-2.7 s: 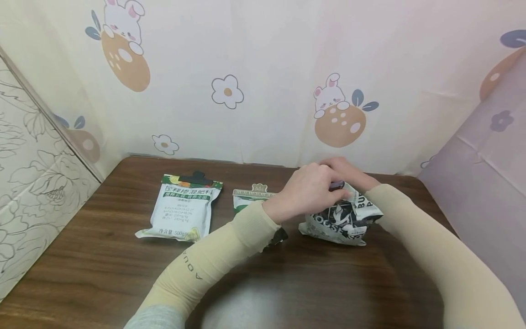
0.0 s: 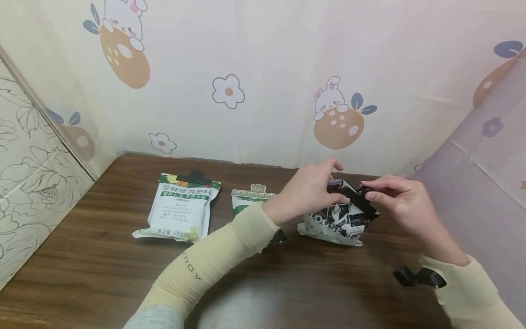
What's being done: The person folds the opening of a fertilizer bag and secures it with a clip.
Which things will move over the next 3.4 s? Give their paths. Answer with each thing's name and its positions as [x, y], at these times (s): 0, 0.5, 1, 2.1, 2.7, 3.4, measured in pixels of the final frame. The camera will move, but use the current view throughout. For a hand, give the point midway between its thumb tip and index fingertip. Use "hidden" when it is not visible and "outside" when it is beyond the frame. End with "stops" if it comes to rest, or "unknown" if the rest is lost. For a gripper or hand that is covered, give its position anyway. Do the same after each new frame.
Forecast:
black and white fertilizer bag: [335, 218] [335, 218] [334, 213] [329, 205] [332, 212] [332, 217]
black bag clip: [358, 197] [358, 197] [360, 194] [349, 179] [342, 183] [340, 189]
left hand: [355, 187] [355, 186] [338, 172] [324, 183] [319, 190] [323, 204]
right hand: [376, 189] [374, 189] [374, 185] [367, 184] [361, 201] [357, 207]

